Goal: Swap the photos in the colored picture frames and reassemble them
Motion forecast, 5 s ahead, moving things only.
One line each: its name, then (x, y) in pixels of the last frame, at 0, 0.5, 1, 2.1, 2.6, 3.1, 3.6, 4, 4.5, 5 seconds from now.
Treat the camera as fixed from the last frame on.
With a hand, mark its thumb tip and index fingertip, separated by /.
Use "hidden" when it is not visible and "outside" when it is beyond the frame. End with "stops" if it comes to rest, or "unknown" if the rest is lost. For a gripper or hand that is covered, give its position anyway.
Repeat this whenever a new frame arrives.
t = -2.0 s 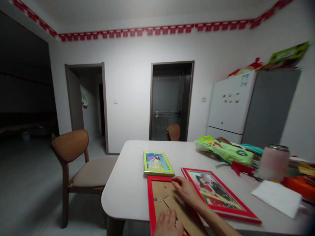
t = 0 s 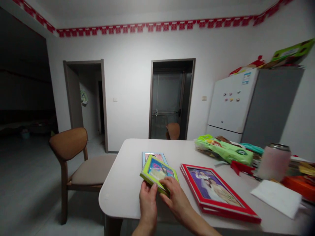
green picture frame: (160, 174) (175, 202) (167, 211) (164, 206) (163, 206) (163, 207) (162, 203) (165, 207) (165, 206) (169, 201)
brown backing board of green frame: hidden (176, 204) (167, 210) (164, 208) (162, 206) (161, 207) (161, 202) (163, 200) (126, 198) (125, 203)
photo of woman in gown with cream back: (160, 172) hidden hidden hidden hidden hidden hidden hidden (164, 203) (168, 200)
left hand: (157, 182)/(153, 174) (181, 232)/(186, 214) outside outside/(159, 215) outside/(159, 216) outside/(158, 213) outside/(158, 214) (153, 212)/(150, 194) (116, 197)/(116, 191) (133, 204)/(133, 189)
right hand: (162, 192)/(158, 183) (195, 195)/(184, 186) (189, 213)/(184, 210) (176, 194)/(174, 196) (150, 198)/(150, 204) (157, 182)/(155, 182) (168, 211)/(166, 200) (169, 202)/(166, 195) (181, 204)/(179, 194) (184, 198)/(183, 182)

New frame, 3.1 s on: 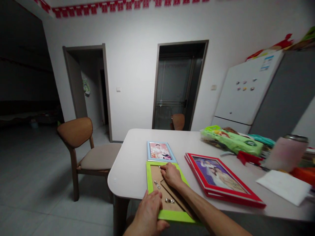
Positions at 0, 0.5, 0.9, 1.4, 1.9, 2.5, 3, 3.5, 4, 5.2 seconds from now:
green picture frame: (168, 190) (168, 187) (171, 190) (171, 189) (175, 185) (175, 187) (173, 191) (175, 190) (175, 190) (172, 189)
brown backing board of green frame: (167, 190) (168, 186) (171, 183) (134, 182) (134, 186) (131, 186) stops
photo of woman in gown with cream back: hidden hidden hidden (170, 187) (174, 184) (152, 176) (152, 187) (153, 172) (183, 185) (175, 186)
left hand: (166, 231)/(164, 195) (163, 227)/(164, 196) (160, 194)/(157, 179) (124, 181)/(123, 175) (141, 187)/(140, 174) (144, 180)/(143, 166) (135, 196)/(137, 184) (155, 192)/(156, 174) (159, 185)/(154, 172) (171, 223)/(166, 196)
right hand: (162, 169)/(160, 168) (174, 193)/(172, 184) (176, 186)/(172, 179) (186, 188)/(184, 179) (190, 183)/(189, 168) (192, 182)/(187, 172) (189, 188)/(185, 183) (159, 168)/(154, 164) unknown

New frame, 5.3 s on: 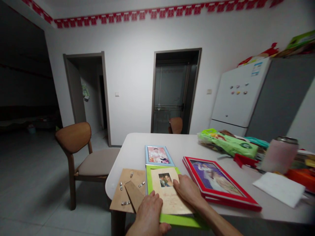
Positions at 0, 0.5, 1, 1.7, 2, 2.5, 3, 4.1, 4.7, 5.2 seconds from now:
green picture frame: (170, 194) (172, 194) (172, 194) (169, 192) (170, 192) (168, 191) (169, 192) (166, 196) (168, 194) (192, 173)
brown backing board of green frame: (129, 190) (135, 191) (150, 187) (171, 192) (172, 192) (170, 190) (170, 191) (163, 195) (168, 194) hidden
left hand: (169, 230)/(165, 203) (125, 218)/(128, 192) (148, 211)/(149, 190) (173, 229)/(167, 206) (173, 228)/(164, 198) (171, 226)/(163, 197) (169, 228)/(163, 198) (166, 235)/(160, 200) (172, 213)/(177, 210) (198, 188)/(189, 180)
right hand: (176, 179)/(177, 180) (146, 194)/(145, 184) (165, 200)/(157, 186) (180, 193)/(175, 187) (181, 186)/(180, 191) (177, 204)/(169, 203) (170, 200)/(162, 198) (159, 173)/(160, 175) (169, 168)/(170, 173) (190, 189)/(179, 182)

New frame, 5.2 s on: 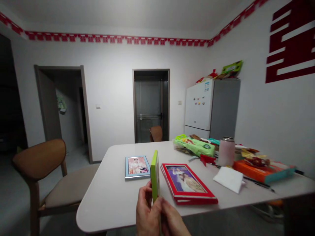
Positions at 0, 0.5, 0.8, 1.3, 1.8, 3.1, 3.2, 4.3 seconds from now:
green picture frame: (156, 180) (185, 176) (182, 180) stops
light blue picture frame: (137, 167) (137, 167) (137, 167) (138, 170) (139, 195) (138, 202) stops
pink portrait photo with cream back: (137, 166) (137, 166) (137, 166) (138, 169) (139, 193) hidden hidden hidden
left hand: (160, 195)/(154, 188) (179, 194)/(177, 185) (164, 192)/(161, 182) (136, 200)/(135, 186) (148, 220)/(151, 201) outside/(132, 220) outside/(132, 217) outside/(132, 213)
right hand: (159, 197)/(151, 192) (200, 176)/(198, 171) (187, 175)/(185, 169) (144, 186)/(139, 178) (164, 198)/(162, 187) (139, 220)/(134, 221) (137, 216)/(134, 217) (130, 192)/(131, 194)

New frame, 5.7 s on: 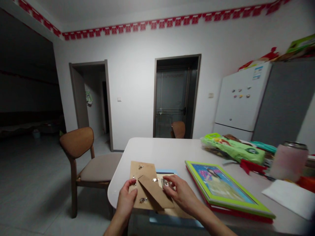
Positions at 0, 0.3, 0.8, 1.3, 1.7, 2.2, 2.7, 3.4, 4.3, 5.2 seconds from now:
light blue picture frame: (171, 199) (169, 197) (169, 195) (171, 188) (171, 196) (170, 199) stops
brown backing board of blue frame: (147, 186) (134, 191) (134, 193) (127, 192) (127, 192) (127, 192) (127, 192) (127, 192) (127, 192) (132, 191)
pink portrait photo with cream back: (167, 190) (167, 190) (168, 193) (167, 183) (145, 187) (145, 192) (149, 168) (169, 192) (166, 197) (165, 187)
left hand: (136, 189)/(136, 181) (123, 193)/(124, 185) (135, 198)/(136, 186) (182, 204)/(179, 180) (133, 190)/(134, 184) (135, 203)/(135, 196) (149, 186)/(150, 175) (163, 219)/(160, 198) outside/(168, 207) (117, 213)/(122, 194)
right hand: (166, 186)/(162, 179) (184, 195)/(183, 187) (184, 194)/(182, 183) (180, 179)/(181, 165) (186, 191)/(184, 180) (173, 191)/(169, 181) (159, 172)/(157, 167) (179, 184)/(174, 177) (180, 187)/(175, 183) (131, 211)/(132, 194)

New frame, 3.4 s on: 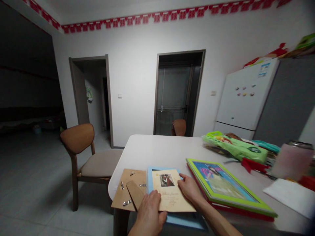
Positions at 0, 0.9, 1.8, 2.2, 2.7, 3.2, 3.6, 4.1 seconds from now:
brown backing board of blue frame: (131, 189) (131, 189) (133, 188) (155, 189) (171, 191) (171, 192) (169, 194) (164, 195)
left hand: (164, 216)/(161, 195) outside/(169, 204) (117, 209)/(122, 190) (154, 212)/(153, 192) (172, 229)/(167, 207) (171, 227)/(164, 199) (171, 228)/(163, 199) (171, 235)/(164, 205)
right hand: (180, 182)/(175, 174) (181, 184)/(176, 180) (131, 207)/(132, 190) (174, 203)/(165, 190) (180, 199)/(175, 190) (180, 184)/(178, 189) (175, 183)/(171, 183) (159, 175)/(161, 177)

